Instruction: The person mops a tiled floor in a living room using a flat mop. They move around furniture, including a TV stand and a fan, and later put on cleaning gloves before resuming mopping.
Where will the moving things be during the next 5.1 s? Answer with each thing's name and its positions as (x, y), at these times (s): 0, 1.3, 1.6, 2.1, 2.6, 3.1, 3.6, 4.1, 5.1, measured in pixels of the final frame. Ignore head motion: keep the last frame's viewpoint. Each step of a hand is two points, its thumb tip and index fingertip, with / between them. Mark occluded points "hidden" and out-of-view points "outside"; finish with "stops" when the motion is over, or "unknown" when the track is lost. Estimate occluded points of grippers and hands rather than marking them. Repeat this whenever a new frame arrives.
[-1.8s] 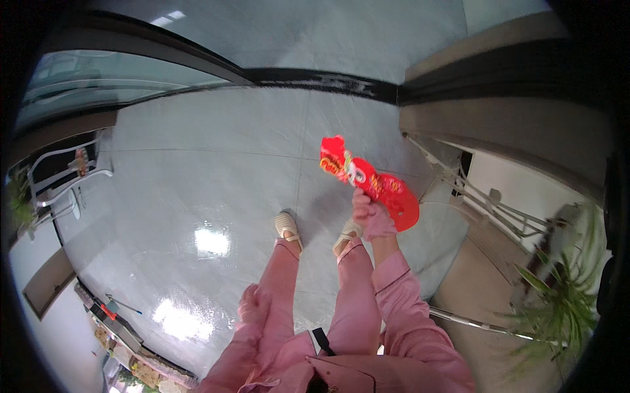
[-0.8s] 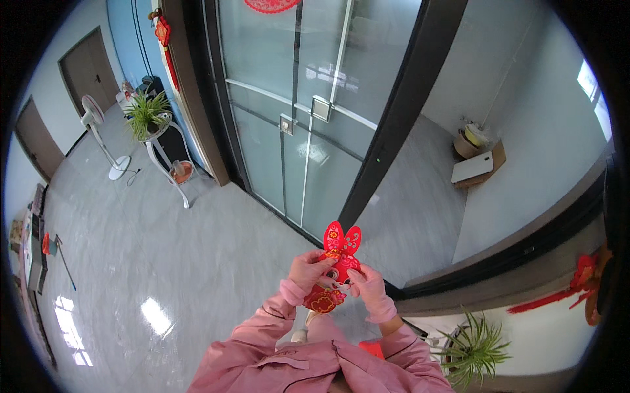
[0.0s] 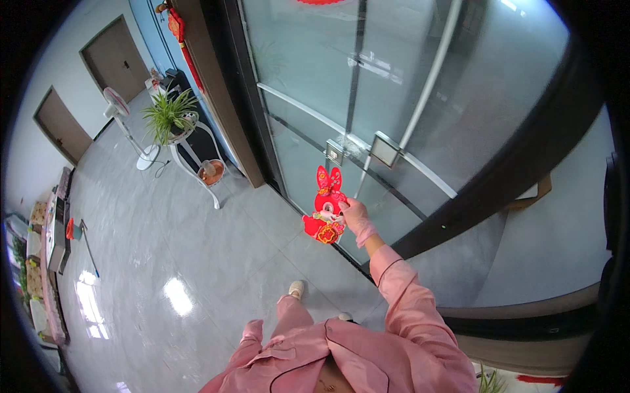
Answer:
red paper rabbit decoration: (327, 208) (332, 182) stops
left hand: (262, 322)/(263, 322) (238, 254)/(246, 261) (268, 194)/(299, 197) (372, 290)/(385, 310) outside outside outside outside unknown
right hand: (341, 203)/(342, 207) (346, 190)/(349, 193) (346, 245)/(351, 244) (414, 369)/(404, 365) outside outside outside outside outside

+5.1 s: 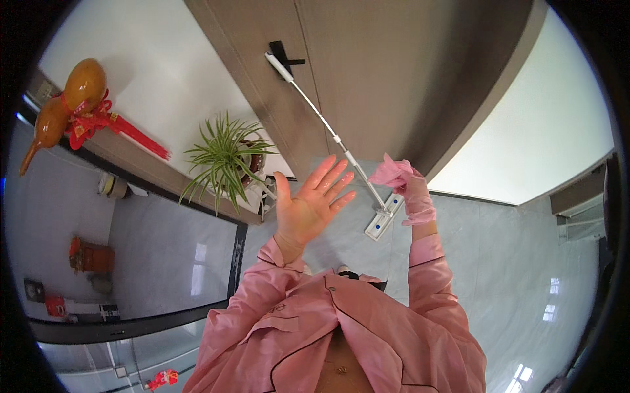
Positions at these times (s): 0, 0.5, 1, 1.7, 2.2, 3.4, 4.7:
pink cleaning gloves: (392, 173) (379, 171) (325, 202) (377, 255) (347, 210) (301, 218) outside
left hand: (276, 171)/(333, 158) (377, 198)/(369, 170) (333, 198)/(332, 183) (387, 237)/(383, 229) (340, 195)/(335, 195) (290, 209)/(294, 204) (401, 336)/(398, 334)
right hand: (401, 169)/(396, 167) (387, 174)/(378, 172) (424, 170)/(388, 155) (411, 166)/(381, 151) (342, 196)/(332, 198) (314, 231)/(312, 210) outside

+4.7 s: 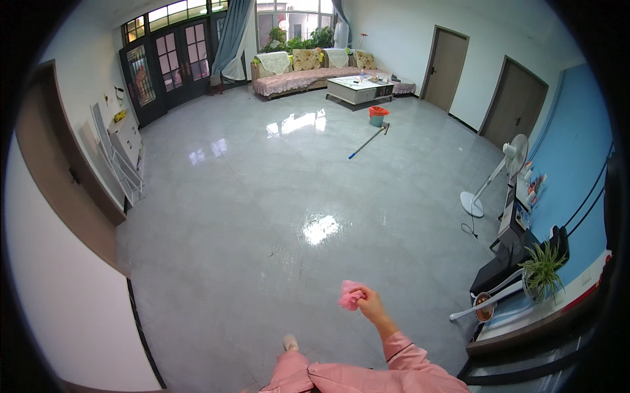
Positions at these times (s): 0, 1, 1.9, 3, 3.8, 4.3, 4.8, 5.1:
pink cleaning gloves: (351, 295) (395, 292) hidden (402, 174) (393, 117) (379, 116) stops
left hand: (251, 386)/(251, 388) (294, 230)/(293, 232) (324, 150)/(323, 152) (344, 121)/(344, 124) (348, 120)/(346, 125) (338, 104)/(336, 107) (341, 99)/(340, 101) (336, 101)/(335, 104)
right hand: (355, 298)/(351, 293) (398, 261)/(394, 263) (396, 211)/(394, 212) (399, 146)/(399, 147) (394, 94)/(397, 96) (385, 125)/(386, 127) (387, 108)/(387, 109) (369, 81)/(369, 79)

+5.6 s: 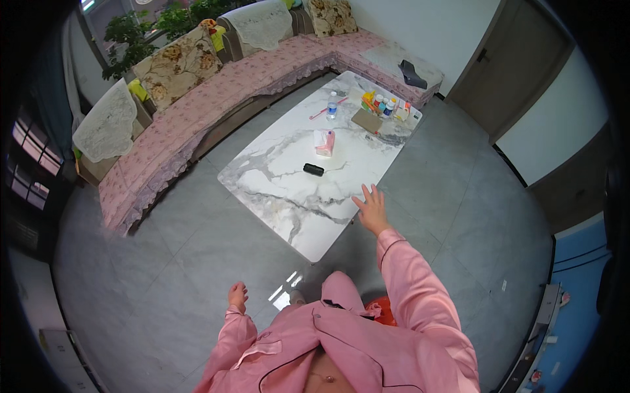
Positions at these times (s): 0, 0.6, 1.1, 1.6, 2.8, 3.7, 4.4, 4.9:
white tissue: (321, 138) (321, 138) (323, 136) (323, 135) (194, 384) outside hidden hidden
left hand: (241, 284)/(242, 284) (291, 336)/(293, 340) (308, 272)/(305, 276) (310, 284)/(308, 289) (187, 376)/(170, 373) outside unknown
right hand: (362, 213)/(354, 198) (323, 160)/(317, 147) (324, 151)/(322, 141) (329, 144)/(328, 140) (216, 383)/outside outside unknown

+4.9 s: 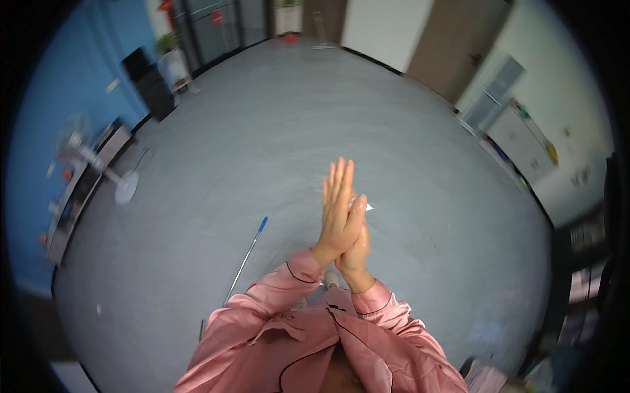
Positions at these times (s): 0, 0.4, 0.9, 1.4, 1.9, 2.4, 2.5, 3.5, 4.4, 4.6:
white tissue: (365, 205) (255, 221) (231, 313) outside hidden hidden hidden hidden hidden hidden
left hand: (361, 200)/(349, 165) (245, 204)/(231, 191) (230, 314)/(217, 304) outside/(210, 389) (289, 253)/(259, 236) (287, 169)/(277, 159) (270, 165)/(260, 158) (235, 113)/(233, 115) (205, 67)/(204, 68) (226, 60)/(225, 62)
right hand: (359, 215)/(347, 197) (257, 215)/(242, 200) (211, 318)/(191, 312) (253, 314)/(249, 313) (280, 214)/(252, 231) (294, 166)/(290, 161) (296, 157)/(293, 151) (317, 119)/(318, 121) (220, 25)/(217, 26) (233, 15)/(232, 16)

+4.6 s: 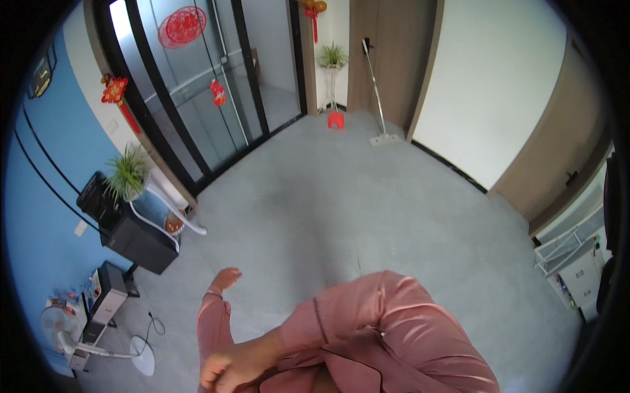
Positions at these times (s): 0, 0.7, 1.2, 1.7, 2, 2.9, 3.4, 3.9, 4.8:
left hand: (231, 273)/(230, 270) (216, 215)/(213, 214) (245, 141)/(243, 141) (254, 134)/(251, 136) (253, 127)/(250, 130) (267, 87)/(265, 89) (255, 87)/(253, 89) (220, 81)/(217, 83) (199, 101)/(197, 106)
right hand: outside (200, 185)/(198, 187) (230, 83)/(225, 89) (254, 61)/(252, 64) (253, 60)/(252, 62) (265, 35)/(264, 35) (258, 32)/(257, 32) (237, 27)/(236, 28) (212, 33)/(212, 35)

